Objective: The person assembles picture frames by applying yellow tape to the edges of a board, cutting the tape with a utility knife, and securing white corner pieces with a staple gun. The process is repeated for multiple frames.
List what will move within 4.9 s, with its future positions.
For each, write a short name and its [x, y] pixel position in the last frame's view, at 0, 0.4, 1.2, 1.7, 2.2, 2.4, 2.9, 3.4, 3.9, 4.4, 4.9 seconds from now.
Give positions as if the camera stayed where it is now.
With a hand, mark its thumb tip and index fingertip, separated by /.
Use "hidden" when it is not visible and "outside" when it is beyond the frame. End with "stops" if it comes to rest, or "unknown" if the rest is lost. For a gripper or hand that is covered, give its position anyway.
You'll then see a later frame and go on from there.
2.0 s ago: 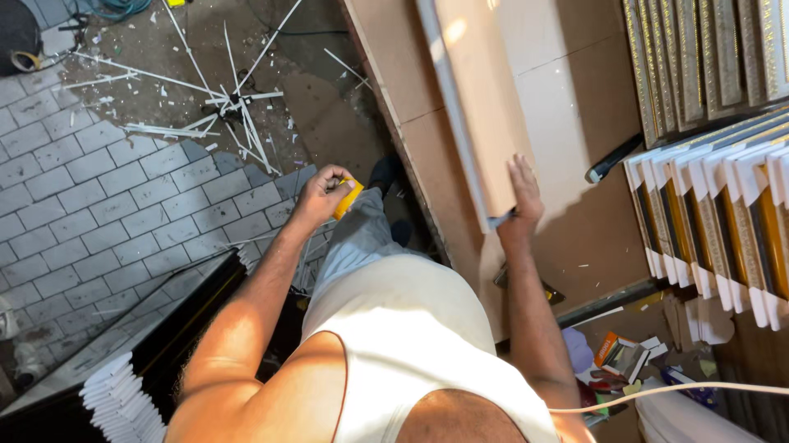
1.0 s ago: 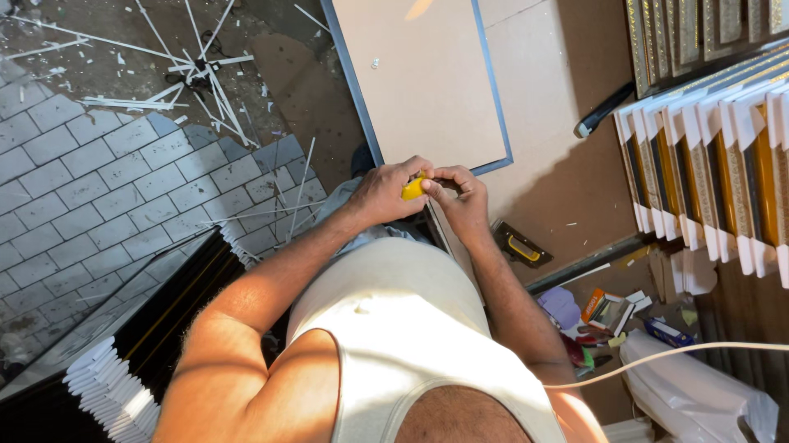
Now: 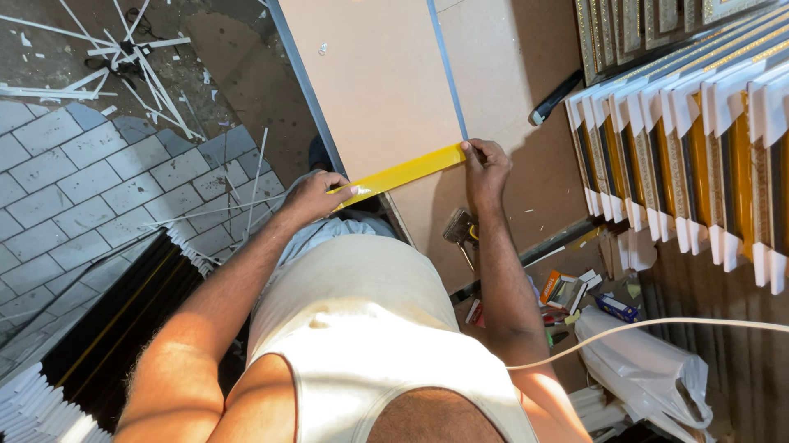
yellow tape roll: [339, 196] [336, 198] [336, 196] [342, 187] [342, 186] [343, 189] [338, 190] [342, 190] [323, 192] [326, 142] [346, 139]
black utility knife: [556, 97] [556, 97] [556, 97] [526, 126] [412, 165] [367, 187] [441, 183] [366, 188] [480, 165] [541, 158] [541, 158]
left hand: [354, 192]/[347, 190] [350, 189]/[345, 187] [350, 188]/[345, 187] [359, 178]/[353, 179] [354, 179]/[351, 176] [351, 178]/[349, 176] [349, 180]/[350, 181] [349, 179]/[348, 178] [332, 179]/[329, 175] [362, 167]/[344, 142] [371, 183]/[373, 152]
right hand: [465, 144]/[468, 144] [463, 144]/[467, 143] [398, 201]/[410, 152] [492, 140]/[514, 140] [414, 176]/[413, 161] [370, 199]/[375, 181] [435, 197]/[439, 179] [367, 207]/[359, 174] [464, 168]/[470, 152] [421, 159]/[408, 146] [432, 150]/[411, 136]

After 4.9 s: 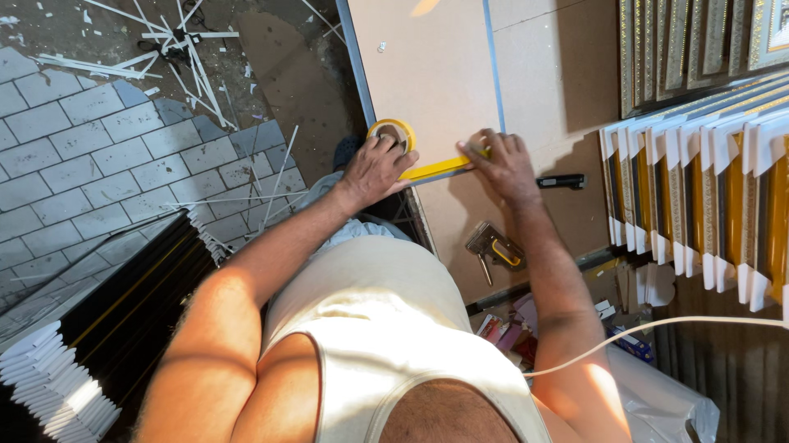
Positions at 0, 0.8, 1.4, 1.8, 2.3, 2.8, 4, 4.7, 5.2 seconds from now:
picture frame with brown backing board: [425, 59] [424, 59] [420, 49] [415, 46] [428, 40] [434, 36] stops
yellow tape roll: [391, 138] [390, 143] [391, 146] [409, 162] [432, 123] [368, 41] outside outside outside
left hand: [407, 183]/[415, 153] [396, 183]/[414, 157] [393, 182]/[414, 161] [409, 200]/[426, 180] [431, 137]/[447, 126] [353, 59]/[394, 57] outside outside outside
right hand: [470, 159]/[453, 143] [491, 161]/[482, 132] [536, 171]/[544, 143] [496, 179]/[516, 155] [478, 167]/[510, 161] [370, 70]/[386, 74] [408, 187]/[410, 191] [406, 183]/[424, 213] outside

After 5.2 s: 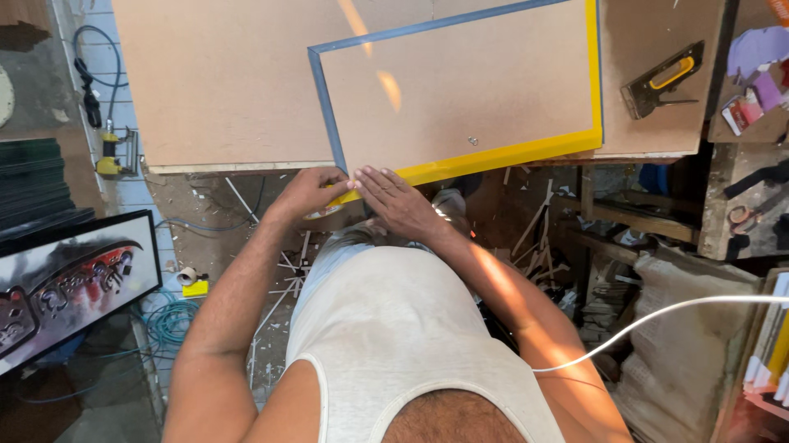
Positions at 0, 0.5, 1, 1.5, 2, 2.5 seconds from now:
yellow tape roll: [325, 203] [317, 193] [326, 186] [320, 188] [324, 187] [312, 189]
black utility knife: outside outside outside [587, 32] [349, 184] [359, 216]
left hand: [353, 186]/[348, 186] [342, 177]/[335, 178] [348, 171]/[332, 175] [343, 177]/[335, 172] [334, 173]/[336, 170] [322, 174]/[327, 171]
right hand: [367, 224]/[361, 179] [592, 142]/[634, 109] outside [570, 49]/[592, 38] [335, 197]/[341, 176] [345, 225]/[355, 220]

